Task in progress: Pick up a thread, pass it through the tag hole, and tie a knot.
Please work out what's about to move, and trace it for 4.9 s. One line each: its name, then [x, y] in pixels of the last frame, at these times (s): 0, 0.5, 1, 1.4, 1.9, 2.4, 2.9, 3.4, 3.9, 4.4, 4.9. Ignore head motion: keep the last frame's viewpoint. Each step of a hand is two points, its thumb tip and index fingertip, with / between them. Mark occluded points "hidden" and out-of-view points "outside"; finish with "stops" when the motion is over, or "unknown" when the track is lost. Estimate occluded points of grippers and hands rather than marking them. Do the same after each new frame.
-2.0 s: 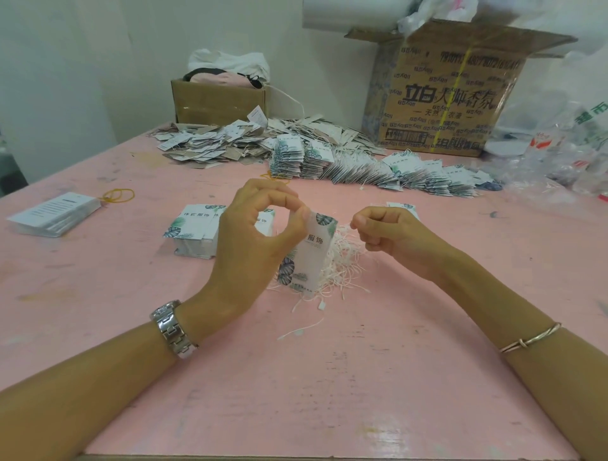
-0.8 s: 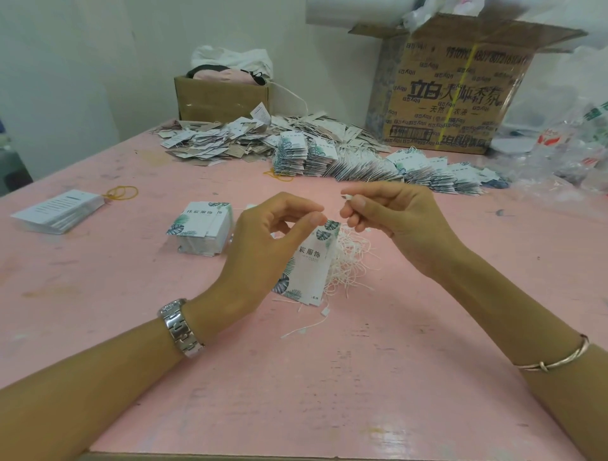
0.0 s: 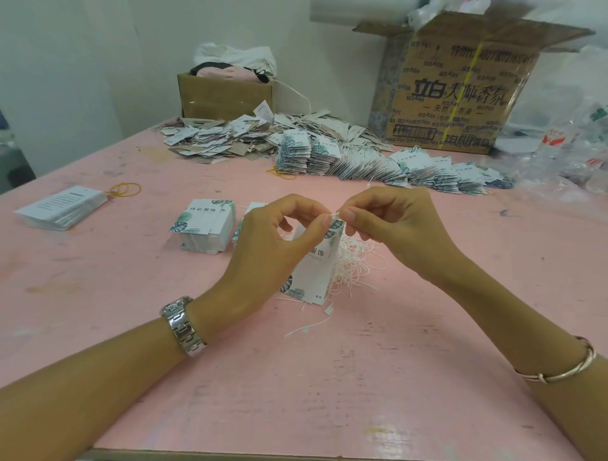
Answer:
leaf-print paper tag: [314, 264] [314, 265] [314, 269] [314, 269] [313, 271] [306, 259] [302, 257] [305, 251] [309, 240] [373, 200] [416, 213]
white tag string: [335, 215] [334, 220] [333, 225] [332, 224] [331, 224] [319, 199] [281, 183] [268, 179] [266, 180] [343, 183] [389, 205]
left hand: [328, 218]/[331, 218] [330, 221]/[332, 223] [332, 227]/[331, 229] [332, 230]/[331, 232] [331, 231]/[329, 233] [313, 188]/[311, 192] [263, 155]/[269, 162] [250, 157]/[257, 162] [242, 159]/[247, 164] [296, 194]/[289, 192] [306, 207]/[298, 204]
right hand: [344, 215]/[340, 215] [338, 217]/[335, 219] [336, 224]/[337, 231] [333, 227]/[334, 233] [332, 228]/[333, 233] [331, 221]/[331, 191] [316, 233]/[330, 193] [316, 240]/[308, 217] [324, 234]/[318, 221] [384, 196]/[379, 191] [430, 208]/[427, 200]

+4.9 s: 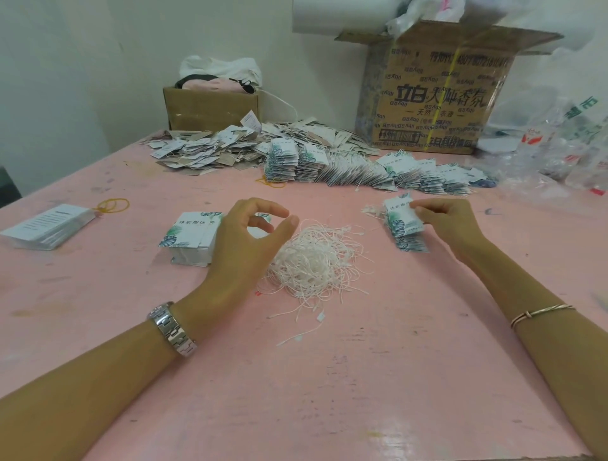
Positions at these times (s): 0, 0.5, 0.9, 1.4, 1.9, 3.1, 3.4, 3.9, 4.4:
white tag string: hidden hidden hidden [305, 251] [324, 236] [339, 204] [338, 206] [363, 194] [330, 213]
left hand: [294, 216]/[286, 213] [299, 221]/[292, 219] [305, 228]/[304, 230] [299, 238]/[296, 246] [305, 215]/[301, 236] [313, 231]/[309, 242] [306, 232]/[310, 233] [309, 242]/[310, 240] [331, 241]/[344, 232]
right hand: [417, 211]/[413, 202] [417, 219]/[412, 216] [347, 214]/[350, 218] [307, 251]/[304, 250] [324, 225]/[329, 236] [361, 190]/[366, 193] [361, 188]/[363, 193] [401, 161]/[406, 167] [347, 192]/[345, 192]

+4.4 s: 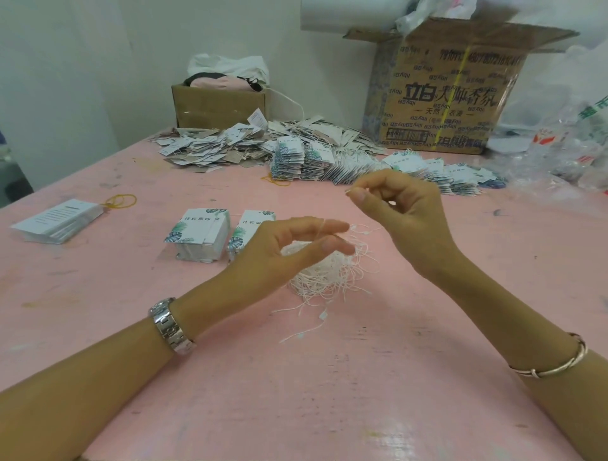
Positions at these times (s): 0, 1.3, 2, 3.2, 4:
leaf-print paper tag: [252, 231] [252, 231] [257, 229] [281, 204] [318, 247]
white tag string: [334, 211] [315, 227] [339, 210] [331, 220] [323, 230]
left hand: [335, 239]/[349, 231] [318, 223]/[312, 250] [263, 253]/[266, 231] [280, 199]/[274, 204] [188, 194]/[152, 209]
right hand: [352, 191]/[349, 190] [319, 233]/[318, 234] [342, 213]/[342, 213] [331, 216]/[335, 219] [326, 228]/[329, 233]

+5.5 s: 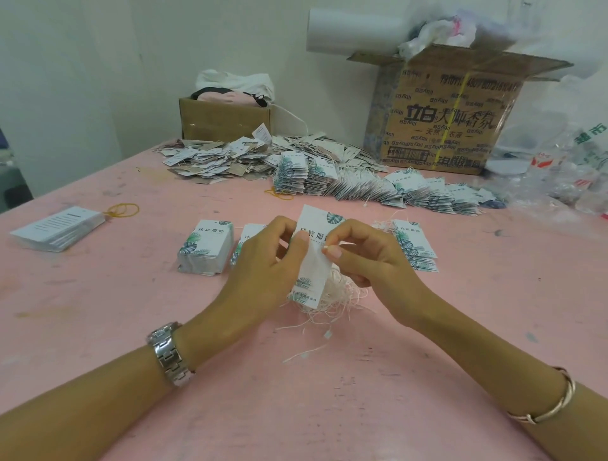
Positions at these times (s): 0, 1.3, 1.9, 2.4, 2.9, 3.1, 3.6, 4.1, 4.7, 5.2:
leaf-print paper tag: [312, 263] [324, 275] [319, 291] [319, 288] [319, 283] [314, 287] [312, 292] stops
thin leaf-print cover tag: [313, 249] [327, 266] [322, 282] [323, 278] [321, 273] [316, 277] [313, 284] stops
white tag string: [323, 248] [341, 225] [334, 238] [339, 244] [341, 235] [336, 235] [341, 231] [334, 236] [332, 239] [330, 244]
left hand: [306, 228]/[306, 244] [323, 240]/[329, 248] [332, 247]/[331, 237] [318, 240]/[317, 241] [302, 227]/[296, 232] [307, 225]/[303, 226] [320, 239]/[325, 230] [331, 245]/[327, 248] stops
right hand: [325, 249]/[331, 253] [341, 241]/[332, 227] [338, 248]/[328, 225] [354, 241]/[349, 247] [376, 231]/[366, 233] [373, 229]/[354, 225] [357, 226]/[345, 226] [346, 237]/[335, 231] [341, 240]/[335, 241] [335, 244]/[332, 246]

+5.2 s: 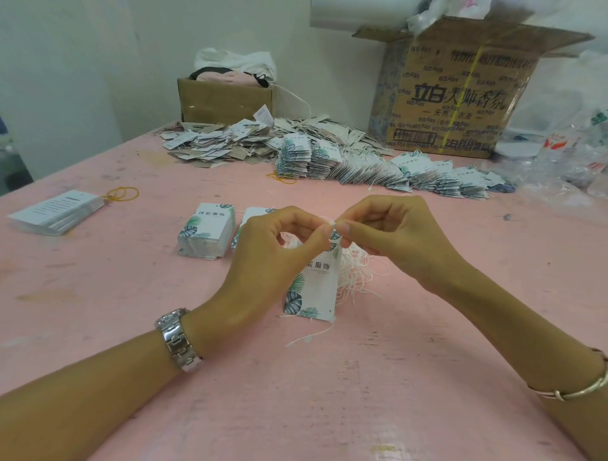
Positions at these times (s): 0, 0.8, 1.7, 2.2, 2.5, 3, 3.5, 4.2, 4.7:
leaf-print paper tag: [313, 279] [314, 283] [313, 272] [305, 272] [304, 269] [303, 252] [315, 245] [404, 191] [419, 215]
thin leaf-print cover tag: [316, 272] [317, 275] [314, 265] [304, 263] [305, 259] [301, 246] [311, 240] [403, 188] [418, 212]
white tag string: [334, 226] [330, 235] [320, 209] [286, 196] [272, 192] [255, 190] [256, 193] [383, 200] [389, 209]
left hand: [334, 227]/[332, 234] [331, 240]/[329, 246] [319, 208]/[314, 214] [274, 177]/[276, 184] [254, 174]/[252, 175] [234, 177]/[230, 177] [237, 179]/[233, 180] [286, 190]/[286, 195] [292, 195]/[295, 203]
right hand: [340, 226]/[337, 228] [334, 236]/[334, 239] [337, 216]/[328, 207] [309, 257]/[318, 215] [317, 244]/[329, 219] [322, 246]/[320, 238] [333, 238]/[326, 225] [416, 187]/[420, 181] [431, 212]/[431, 210]

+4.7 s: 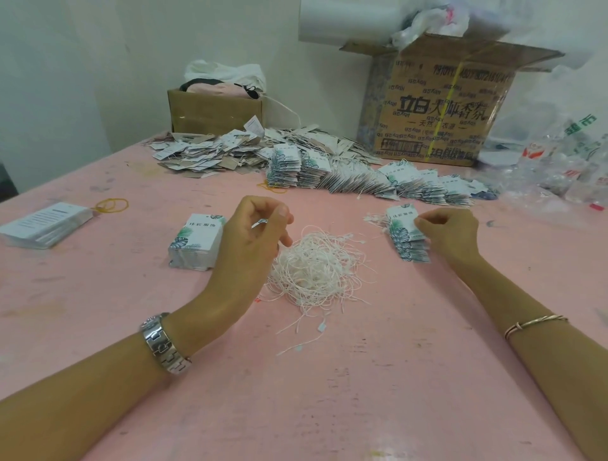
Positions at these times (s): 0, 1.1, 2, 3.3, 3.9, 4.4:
white tag string: hidden [315, 246] [341, 205] [369, 203] [409, 188] [404, 213]
left hand: [282, 206]/[284, 214] [307, 239]/[308, 233] [306, 225]/[307, 240] [316, 263]/[308, 261] [318, 268]/[309, 264] [314, 268]/[302, 264]
right hand: [417, 220]/[417, 218] [317, 245]/[318, 247] [375, 187]/[371, 199] [417, 156]/[406, 178] [440, 141]/[424, 158] [431, 147]/[417, 164]

